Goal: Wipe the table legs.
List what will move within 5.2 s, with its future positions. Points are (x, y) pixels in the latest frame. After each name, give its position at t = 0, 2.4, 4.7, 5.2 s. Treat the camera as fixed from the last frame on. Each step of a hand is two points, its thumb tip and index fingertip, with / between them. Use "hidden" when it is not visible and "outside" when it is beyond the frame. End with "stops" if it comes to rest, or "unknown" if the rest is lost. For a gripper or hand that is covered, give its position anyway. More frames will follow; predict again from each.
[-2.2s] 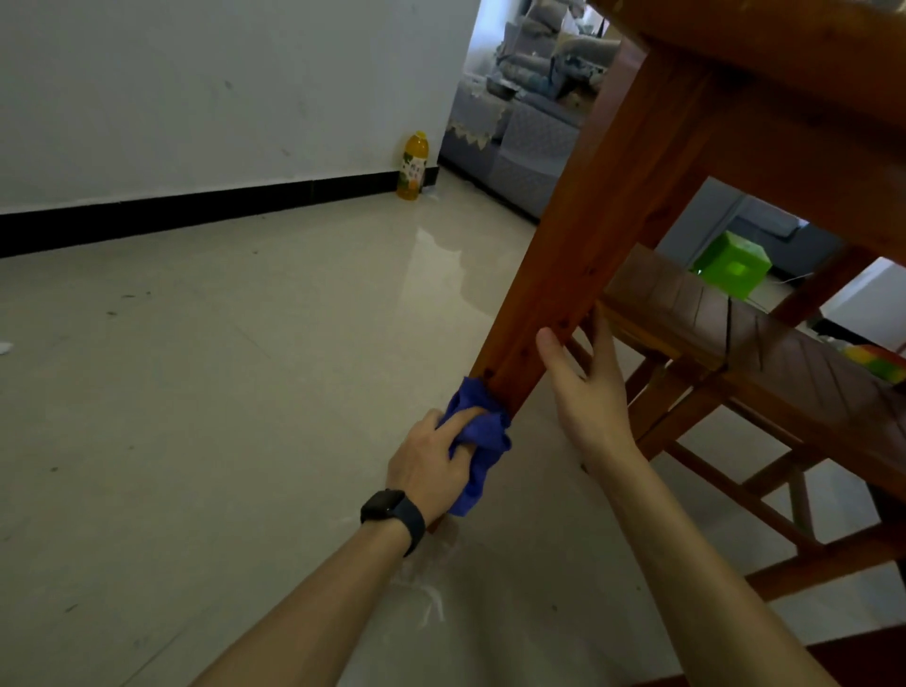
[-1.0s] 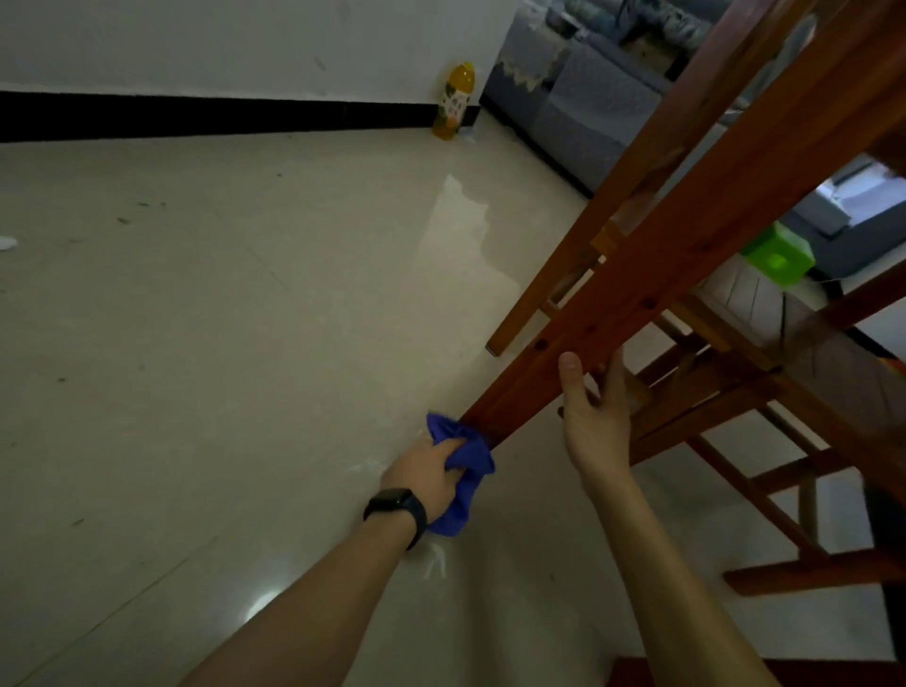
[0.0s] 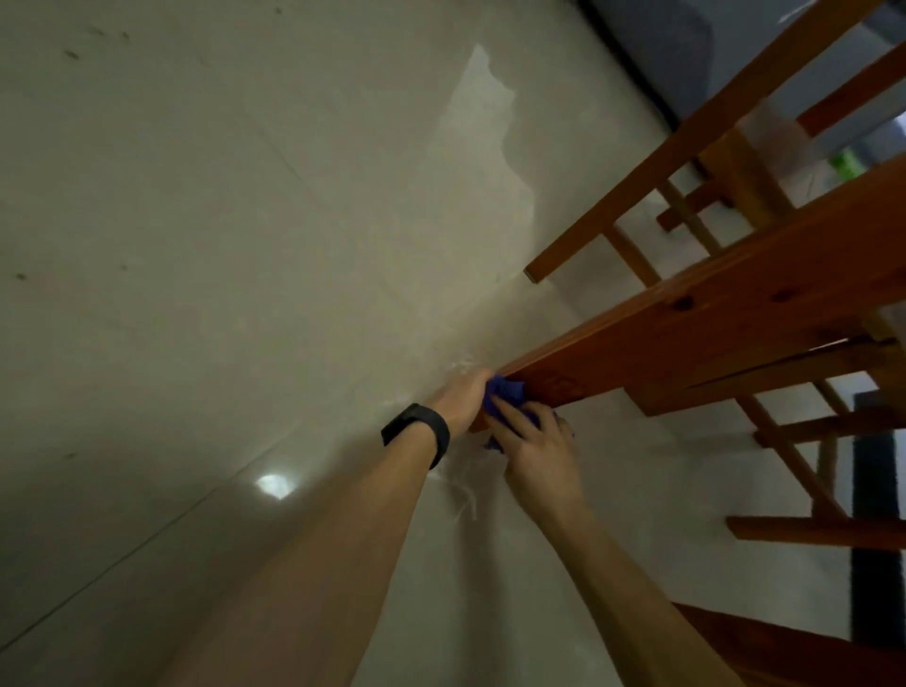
blue cleaning cloth: (504, 401) (528, 276) (755, 224) (576, 318)
left hand: (495, 365)/(507, 384) (526, 260)/(540, 259) (750, 224)/(753, 223) (570, 305)/(571, 310)
right hand: (515, 450)/(496, 413) (651, 336)/(670, 318) outside unknown

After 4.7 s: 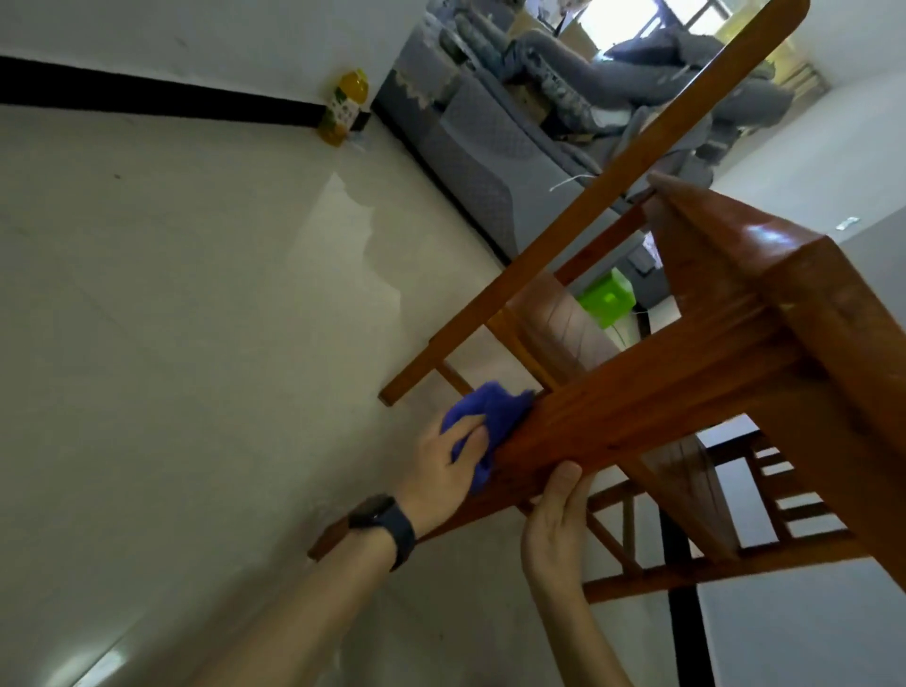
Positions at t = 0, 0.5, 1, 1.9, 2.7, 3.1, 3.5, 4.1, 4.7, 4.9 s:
blue cleaning cloth: (487, 422) (399, 472) (324, 545) outside outside outside outside outside outside (885, 324)
left hand: (480, 427)/(490, 416) (392, 465)/(397, 463) (334, 534)/(327, 553) outside outside outside outside outside outside/(895, 329) (881, 314)/(868, 311)

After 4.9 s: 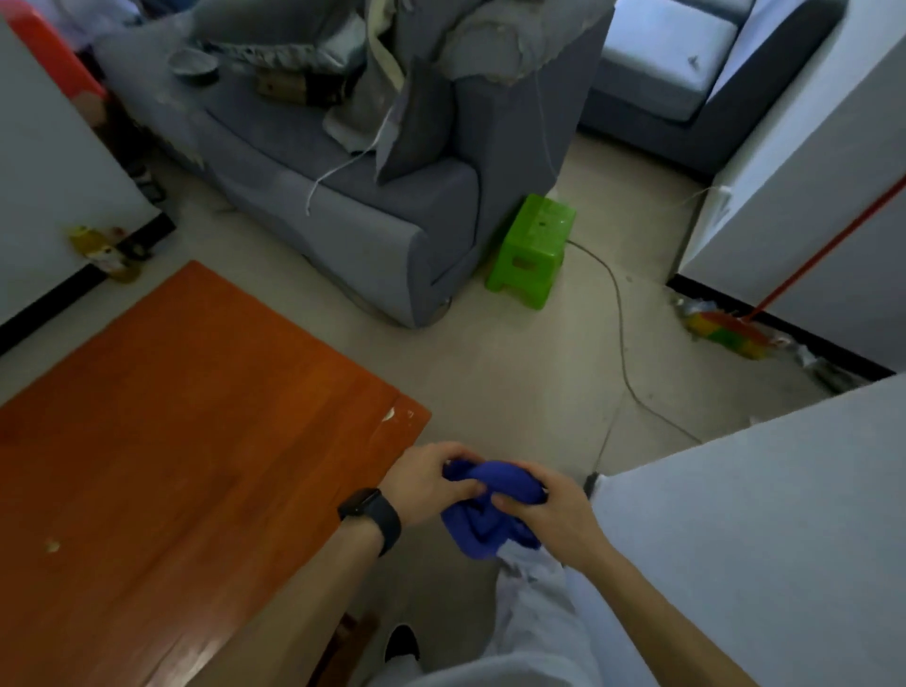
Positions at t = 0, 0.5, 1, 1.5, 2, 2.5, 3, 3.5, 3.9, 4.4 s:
blue cleaning cloth: (491, 506) (501, 356) (479, 310) (455, 321) (410, 389) (397, 429) (402, 418) (401, 413) (427, 427) (439, 454)
left hand: (483, 480)/(485, 460) (475, 358)/(476, 340) (463, 315)/(457, 304) (448, 335)/(438, 348) (415, 443)/(403, 462) (410, 442)/(396, 442) (415, 441)/(400, 435) (412, 441)/(396, 444) (418, 425)/(407, 450) (432, 460)/(426, 468)
right hand: (494, 496)/(494, 465) (508, 325)/(499, 332) (467, 299)/(461, 304) (457, 319)/(444, 317) (417, 386)/(396, 386) (402, 431)/(392, 422) (402, 418)/(397, 409) (404, 415)/(394, 407) (424, 430)/(422, 431) (436, 437)/(436, 442)

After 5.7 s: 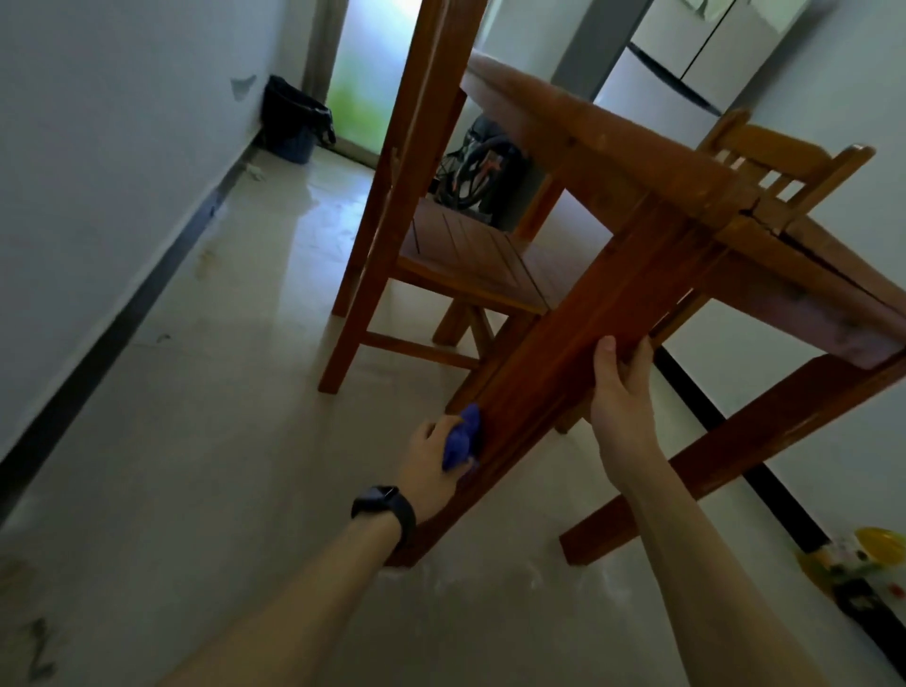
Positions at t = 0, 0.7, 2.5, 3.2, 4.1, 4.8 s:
blue cleaning cloth: (462, 439) (429, 490) (445, 556) (516, 441) (616, 394) (517, 465)
left hand: (473, 456)/(466, 419) (441, 500)/(435, 470) (518, 394)/(511, 364) (609, 336)/(583, 297) (607, 334)/(607, 308) (568, 373)/(535, 327)
right hand: (610, 332)/(640, 313) (585, 368)/(609, 343) (453, 547)/(469, 528) (519, 455)/(515, 433) (630, 395)/(613, 373) (522, 467)/(532, 447)

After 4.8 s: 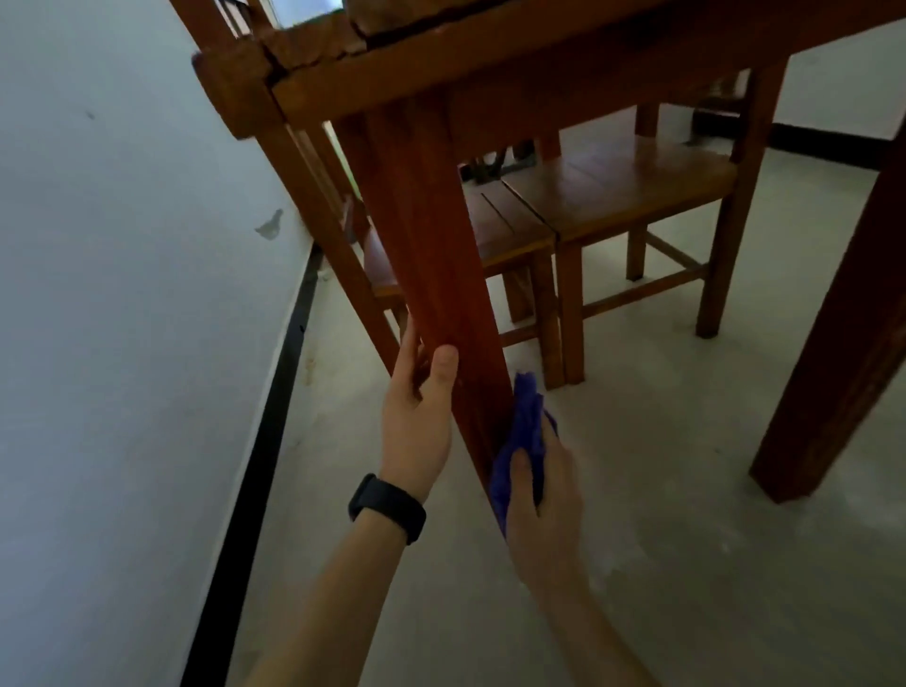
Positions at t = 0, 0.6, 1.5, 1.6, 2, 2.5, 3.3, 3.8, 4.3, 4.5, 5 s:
blue cleaning cloth: (521, 450) (505, 438) (393, 478) (403, 446) (479, 539) (480, 548) (498, 637) (527, 548) (524, 557) (527, 557) (501, 564)
left hand: (448, 343)/(420, 306) (458, 399)/(430, 344) (379, 469)/(376, 444) (386, 449)/(378, 410) (461, 548)/(465, 514) (470, 553)/(469, 521) (507, 604)/(515, 616) (465, 448)/(461, 407) (457, 435)/(451, 409) (464, 441)/(455, 409) (467, 442)/(460, 409)
right hand: (521, 452)/(538, 419) (497, 434)/(535, 397) (531, 466)/(532, 476) (534, 444)/(549, 430) (489, 424)/(516, 398) (494, 443)/(522, 415) (495, 606)/(512, 598) (530, 555)/(543, 531) (532, 550)/(555, 538) (524, 569)/(542, 545) (498, 569)/(523, 547)

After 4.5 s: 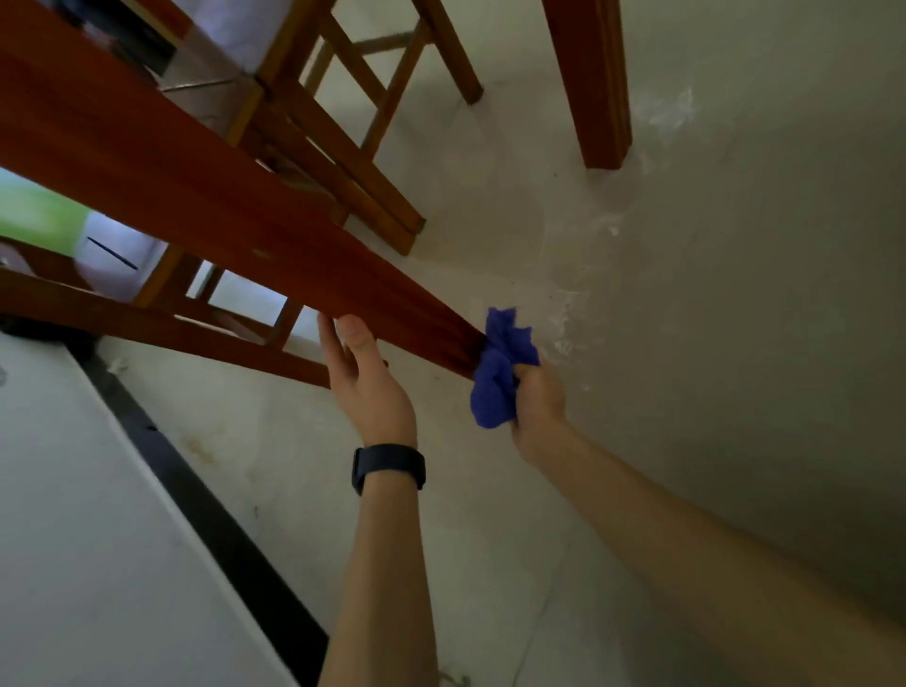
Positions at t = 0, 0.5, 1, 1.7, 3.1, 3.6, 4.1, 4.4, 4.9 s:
blue cleaning cloth: (501, 368) (489, 395) (438, 364) (395, 300) (469, 292) (562, 368) (404, 245) outside (590, 194)
left hand: (345, 317)/(319, 310) (345, 310)/(320, 302) (61, 256)/(131, 224) (42, 277)/(127, 216) (205, 226)/(179, 213) (224, 229)/(174, 224) (215, 213)/(174, 167) (214, 217)/(182, 201) (388, 256)/(315, 271)
right hand: (507, 379)/(504, 349) (490, 400)/(492, 365) (443, 385)/(442, 320) (441, 340)/(368, 298) (480, 274)/(445, 254) (529, 340)/(525, 356) (404, 227)/(382, 226) outside (568, 165)/(551, 193)

